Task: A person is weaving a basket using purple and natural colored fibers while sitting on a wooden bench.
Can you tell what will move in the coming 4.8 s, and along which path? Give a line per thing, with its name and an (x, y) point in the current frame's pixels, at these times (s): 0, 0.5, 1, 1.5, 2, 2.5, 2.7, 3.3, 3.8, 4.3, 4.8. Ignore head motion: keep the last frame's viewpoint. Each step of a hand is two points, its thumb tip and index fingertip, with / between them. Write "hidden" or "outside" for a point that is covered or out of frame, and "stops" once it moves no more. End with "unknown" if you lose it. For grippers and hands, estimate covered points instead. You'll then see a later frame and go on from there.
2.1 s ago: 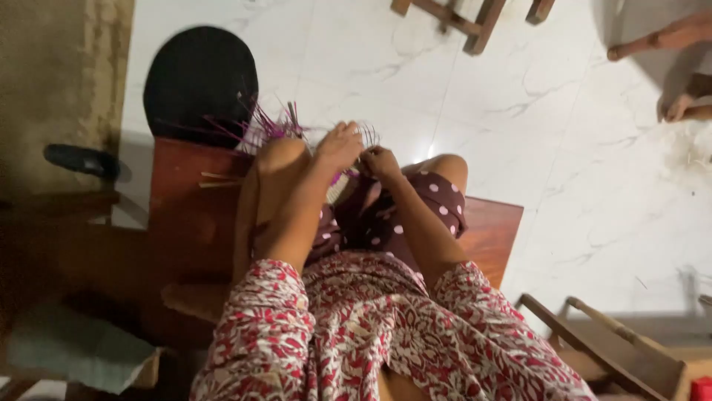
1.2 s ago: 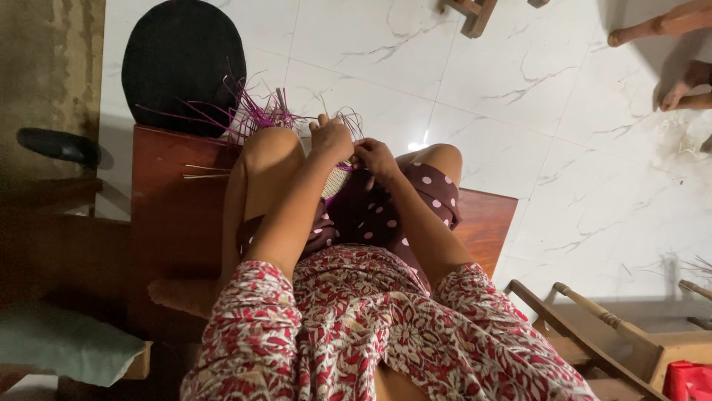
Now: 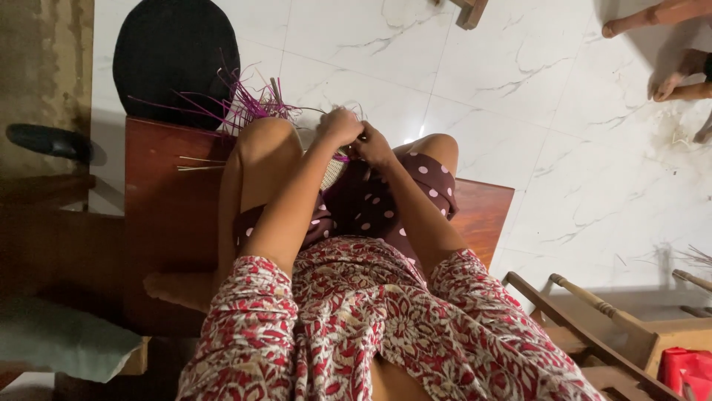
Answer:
left hand: (368, 125)/(352, 127) (349, 127)/(349, 130) (365, 126)/(365, 125) (342, 129)/(341, 131) (381, 95)/(390, 89) (338, 126)/(338, 132) (372, 114)/(366, 117) (339, 112)/(336, 114) (327, 131)/(324, 130) (324, 128)/(321, 130) (320, 125)/(316, 126)

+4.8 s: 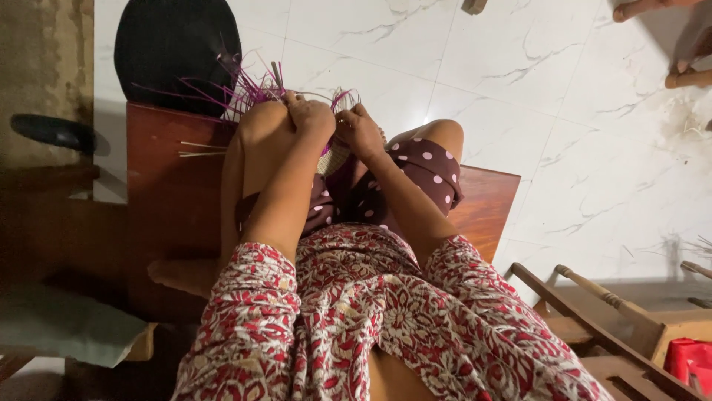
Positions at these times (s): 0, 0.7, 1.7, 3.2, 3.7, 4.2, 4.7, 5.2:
purple and natural fiber basket: (333, 156) (327, 160) (333, 155) (340, 149) stops
left hand: (322, 114)/(318, 116) (310, 104)/(312, 108) (315, 114)/(315, 123) (322, 114)/(325, 120) (326, 114)/(329, 121) (324, 107)/(323, 113) (328, 112)/(326, 118) (334, 113)/(330, 119)
right hand: (338, 124)/(337, 120) (322, 119)/(325, 119) (326, 101)/(324, 101) (351, 118)/(349, 113) (352, 117)/(348, 113) (351, 118)/(347, 113) (352, 123)/(352, 113) (336, 132)/(339, 129)

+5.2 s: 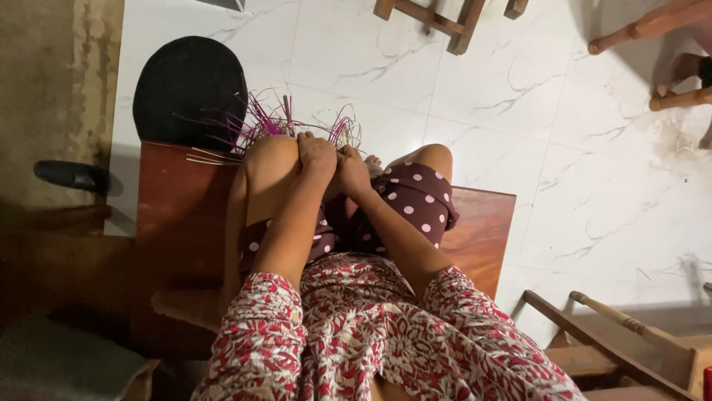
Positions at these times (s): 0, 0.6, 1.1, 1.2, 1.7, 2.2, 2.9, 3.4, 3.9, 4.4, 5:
left hand: (326, 149)/(323, 155) (321, 141)/(318, 144) (272, 136)/(271, 132) (262, 137)/(254, 139) (230, 185)/(230, 182) (243, 144)/(236, 143) (269, 132)/(275, 135) (243, 120)/(241, 121) (237, 120)/(234, 116) (336, 155)/(325, 153) (306, 119)/(314, 116)
right hand: (329, 167)/(332, 164) (330, 168)/(332, 164) (333, 163)/(326, 156) (333, 164)/(326, 157) (330, 163)/(322, 161) (349, 156)/(348, 156) (344, 164)/(341, 159) stops

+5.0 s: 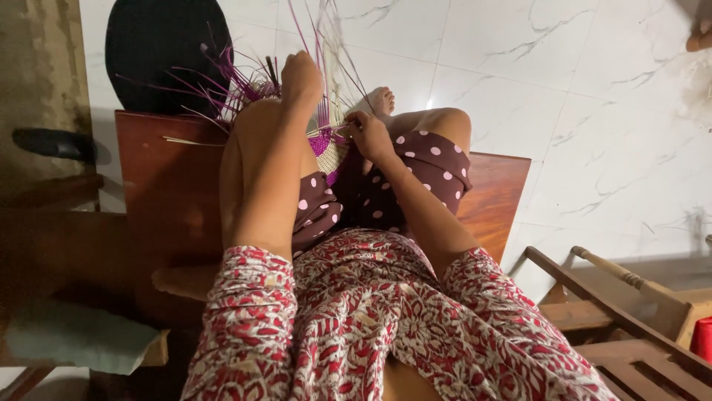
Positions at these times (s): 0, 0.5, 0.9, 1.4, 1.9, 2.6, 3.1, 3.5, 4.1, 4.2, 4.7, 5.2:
left hand: (302, 74)/(311, 70) (319, 107)/(319, 107) (321, 108)/(322, 111) (317, 106)/(310, 107) (319, 116)/(317, 113) (320, 133)/(314, 117) (320, 128)/(320, 119) (320, 127)/(321, 116) (317, 122)/(320, 115) (314, 122)/(316, 115) (320, 131)/(319, 115) (317, 124)/(316, 115)
right hand: (346, 124)/(346, 119) (358, 115)/(356, 101) (349, 98)/(343, 86) (324, 118)/(321, 124) (330, 122)/(335, 120) (319, 118)/(328, 114) (332, 113)/(339, 110) (332, 122)/(335, 129) (325, 135)/(335, 134) (331, 123)/(335, 130) (326, 119)/(333, 122) (331, 131)/(339, 133)

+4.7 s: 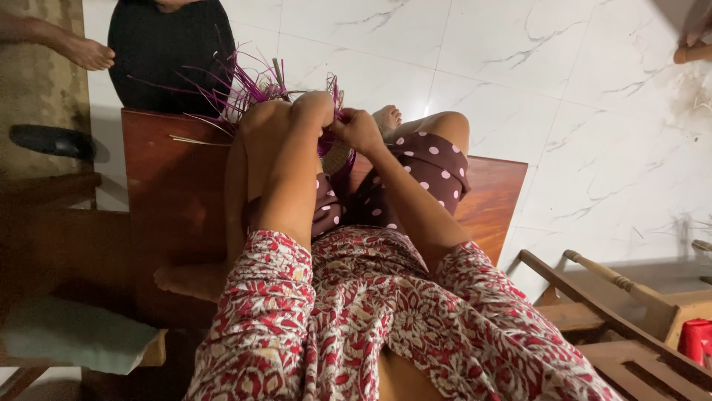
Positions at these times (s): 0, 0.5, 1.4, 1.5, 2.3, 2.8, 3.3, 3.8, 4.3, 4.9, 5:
left hand: (323, 133)/(321, 117) (320, 126)/(319, 117) (326, 120)/(322, 115) (325, 119)/(322, 115) (323, 114)/(322, 112) (329, 116)/(327, 115) (332, 112)/(328, 110) (329, 115)/(328, 119) stops
right hand: (329, 121)/(335, 124) (333, 133)/(341, 135) (332, 137)/(341, 133) (337, 136)/(346, 137) (334, 117)/(343, 114) (330, 141)/(347, 132) (335, 114)/(339, 116) (331, 136)/(336, 132) (330, 137)/(347, 133) (338, 116)/(348, 116) (340, 119)/(345, 117)

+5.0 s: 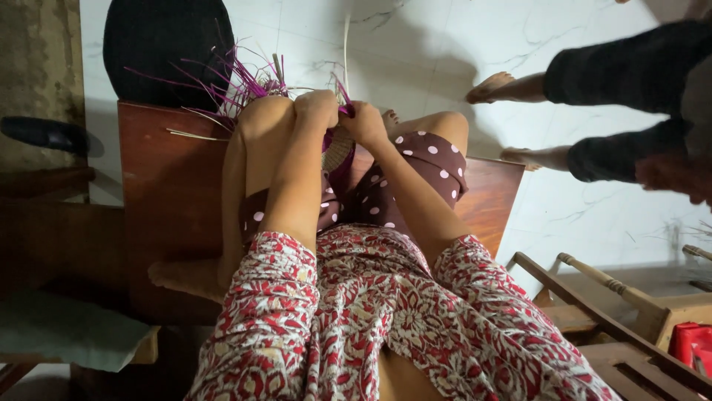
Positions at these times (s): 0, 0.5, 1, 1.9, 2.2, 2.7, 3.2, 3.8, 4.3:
left hand: (328, 119)/(327, 115) (335, 123)/(329, 114) (334, 138)/(320, 127) (338, 125)/(330, 116) (336, 127)/(323, 120) (337, 132)/(324, 121) (333, 131)/(327, 119) (335, 128)/(325, 120) (334, 134)/(326, 119)
right hand: (340, 118)/(345, 117) (340, 129)/(348, 127) (346, 120)/(348, 126) (332, 129)/(334, 131) (354, 131)/(356, 130) (349, 125)/(355, 125) (348, 119)/(353, 125) (344, 113)/(351, 114) (341, 133)/(346, 126)

